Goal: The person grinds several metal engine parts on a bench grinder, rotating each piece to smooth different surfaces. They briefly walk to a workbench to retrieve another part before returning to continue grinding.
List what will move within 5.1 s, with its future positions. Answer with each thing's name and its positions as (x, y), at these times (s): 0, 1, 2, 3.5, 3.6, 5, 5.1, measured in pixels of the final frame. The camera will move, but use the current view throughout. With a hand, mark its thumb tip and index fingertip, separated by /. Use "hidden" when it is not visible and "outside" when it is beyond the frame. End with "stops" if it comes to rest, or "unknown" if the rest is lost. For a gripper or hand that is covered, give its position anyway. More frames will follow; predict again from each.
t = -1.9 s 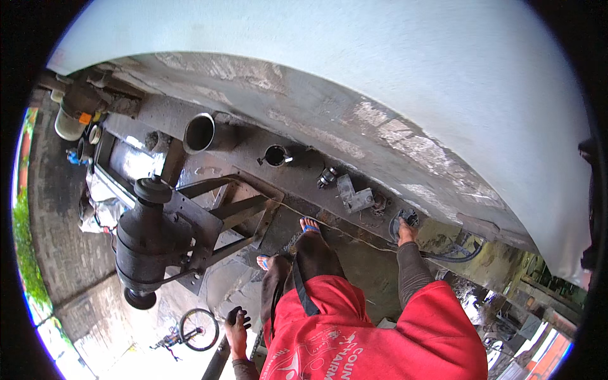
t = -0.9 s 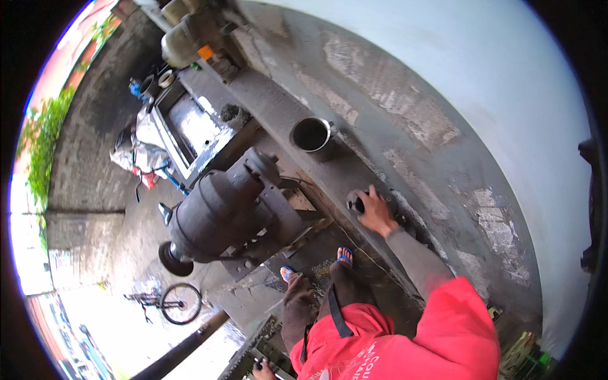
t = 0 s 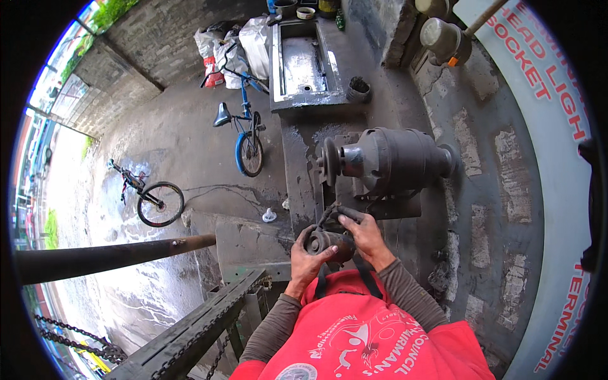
cylindrical metal motor housing: (334, 247) (329, 229) (331, 230) (328, 238) stops
round dark metal end cap: (316, 244) (325, 229) (329, 231) (324, 238) stops
left hand: (337, 248)/(319, 229) (343, 234)/(332, 216) (347, 236)/(332, 218) (343, 242)/(328, 224) (341, 243)/(326, 222) (336, 248)/(324, 219) (333, 245)/(321, 218)
right hand: (339, 218)/(335, 210) (331, 198)/(332, 195) (332, 200)/(333, 198) (327, 217)/(329, 210) (328, 216)/(329, 208) (340, 206)/(341, 208) (339, 206)/(335, 207)

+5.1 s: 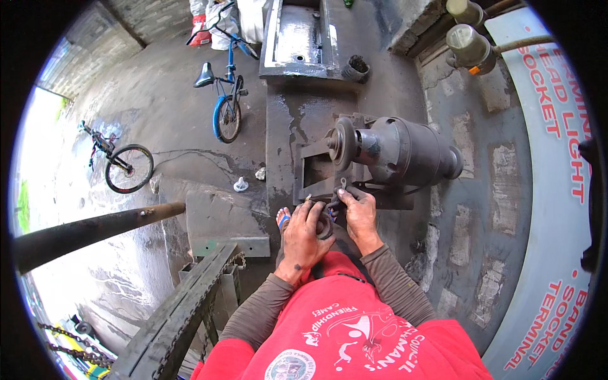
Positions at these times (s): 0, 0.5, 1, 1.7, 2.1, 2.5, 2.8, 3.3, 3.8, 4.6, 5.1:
cylindrical metal motor housing: (323, 226) (325, 214) (324, 214) (337, 194) (345, 186) (349, 195) (331, 192) (341, 191) (347, 190) (358, 182) (341, 194)
round dark metal end cap: (320, 226) (322, 214) (321, 215) (337, 183) (345, 177) (352, 185) (330, 181) (339, 181) (346, 178) (342, 181) (340, 182)
left hand: (329, 233)/(320, 203) (333, 220)/(317, 191) (334, 221)/(317, 191) (354, 204)/(333, 182) (357, 197)/(344, 184) (358, 211)/(345, 188) (343, 207)/(334, 182) (353, 202)/(344, 179) (356, 198)/(355, 182) (363, 192)/(354, 168) (351, 204)/(347, 181)
right hand: (339, 191)/(334, 192) (338, 177)/(334, 179) (335, 178)/(333, 178) (328, 215)/(339, 189) (336, 206)/(348, 189) (336, 216)/(353, 190) (326, 214)/(337, 186) (336, 212)/(347, 189) (333, 207)/(350, 189) (348, 194)/(363, 173) (332, 212)/(341, 193)

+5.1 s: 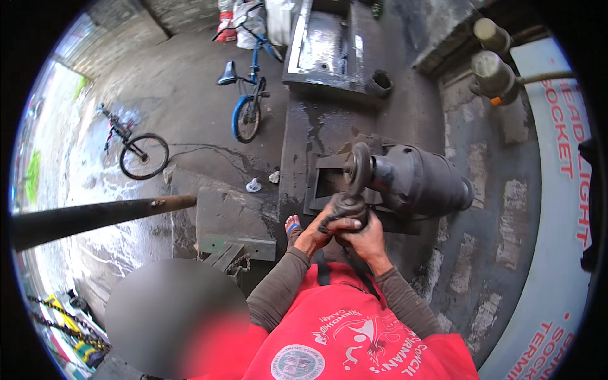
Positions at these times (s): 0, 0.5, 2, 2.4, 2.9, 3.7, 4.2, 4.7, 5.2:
left hand: (358, 228)/(357, 203) (360, 225)/(361, 204) (359, 215)/(354, 213) (357, 213)/(350, 203) (353, 226)/(355, 206) (352, 225)/(362, 208) (359, 219)/(359, 203) (354, 224)/(362, 205) (355, 219)/(362, 200)
right hand: (339, 232)/(350, 213) (342, 226)/(362, 210) (346, 226)/(343, 209) (343, 225)/(341, 206) (341, 233)/(346, 212) (341, 233)/(351, 213) (339, 227)/(355, 215) (344, 236)/(351, 216) (340, 231)/(357, 217)

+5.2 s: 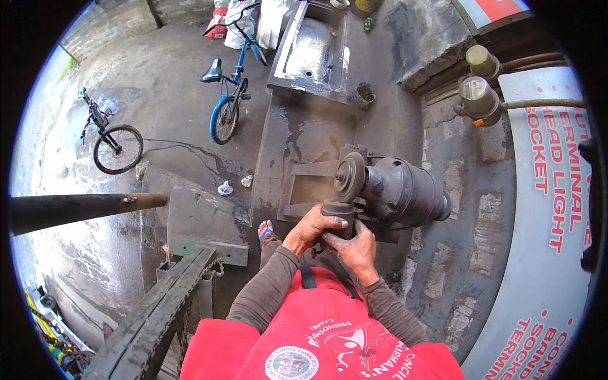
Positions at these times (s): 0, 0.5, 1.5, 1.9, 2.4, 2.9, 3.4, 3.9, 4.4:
round dark metal end cap: (337, 208) (333, 209) (338, 217) (332, 206) (329, 206) (325, 205) (321, 204) (322, 205) (324, 212)
left hand: (344, 225)/(349, 208) (346, 228)/(343, 210) (335, 238)/(349, 214) (348, 223)/(346, 204) (345, 217)/(346, 215) (340, 209)/(347, 211) (330, 216)/(333, 210) (340, 222)/(330, 201) (340, 232)/(335, 210)
right hand: (329, 236)/(344, 224) (327, 239)/(337, 217) (330, 244)/(340, 220) (326, 233)/(340, 217) (332, 237)/(348, 225) (332, 227)/(354, 224) (326, 239)/(345, 220) (342, 234)/(340, 215) (342, 246)/(352, 217)

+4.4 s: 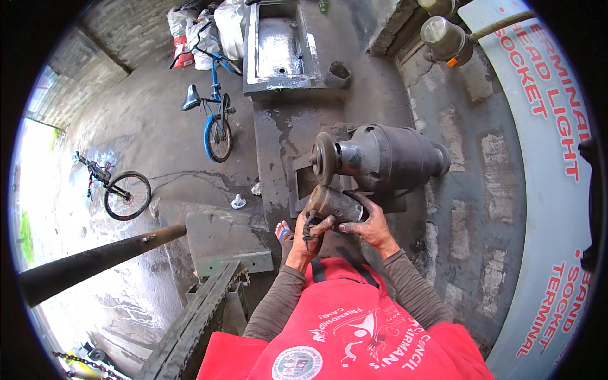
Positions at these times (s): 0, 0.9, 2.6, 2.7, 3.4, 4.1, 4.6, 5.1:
round dark metal end cap: (314, 199) (318, 201) (318, 202) (319, 201) (310, 200) (308, 207) (301, 208) (311, 197)
left hand: (332, 215)/(326, 194) (320, 205)/(319, 196) (333, 212)/(322, 194) (335, 212)/(324, 193) (330, 205)/(311, 191) (316, 223)/(313, 190) (318, 209)/(307, 189) (337, 202)/(324, 189)
right hand: (340, 229)/(346, 197) (339, 229)/(347, 197) (335, 221)/(350, 196) (337, 222)/(353, 197) (332, 219)/(346, 191) (336, 234)/(349, 204) (333, 229)/(353, 202) (356, 212)/(348, 197)

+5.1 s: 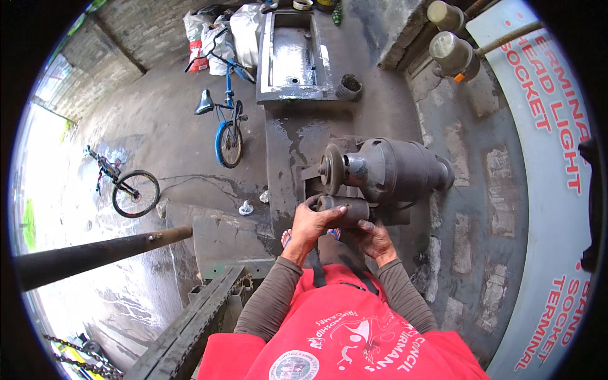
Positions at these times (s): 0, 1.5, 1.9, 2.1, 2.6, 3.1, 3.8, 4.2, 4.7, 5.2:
cylindrical metal motor housing: (343, 210) (341, 211) (312, 206) (310, 205) (328, 208) (333, 210) (327, 208) (314, 206) (324, 207) (323, 207)
round dark metal end cap: (318, 206) (321, 205) (288, 205) (286, 203) (304, 203) (313, 202) (303, 199) (290, 204) (301, 202) (298, 202)
left hand: (343, 212)/(331, 199) (343, 209)/(326, 198) (312, 213)/(292, 204) (310, 217)/(285, 197) (331, 206)/(315, 197) (339, 214)/(316, 195) (325, 214)/(312, 192) (316, 211)/(303, 192) (318, 214)/(311, 192) (310, 212)/(310, 197)
right hand: (361, 222)/(354, 208) (351, 230)/(352, 214) (325, 217)/(324, 203) (323, 215)/(321, 204) (344, 216)/(339, 208) (350, 220)/(345, 210) (339, 222)/(333, 206) (331, 221)/(332, 198) (342, 216)/(339, 204) (338, 221)/(334, 204)

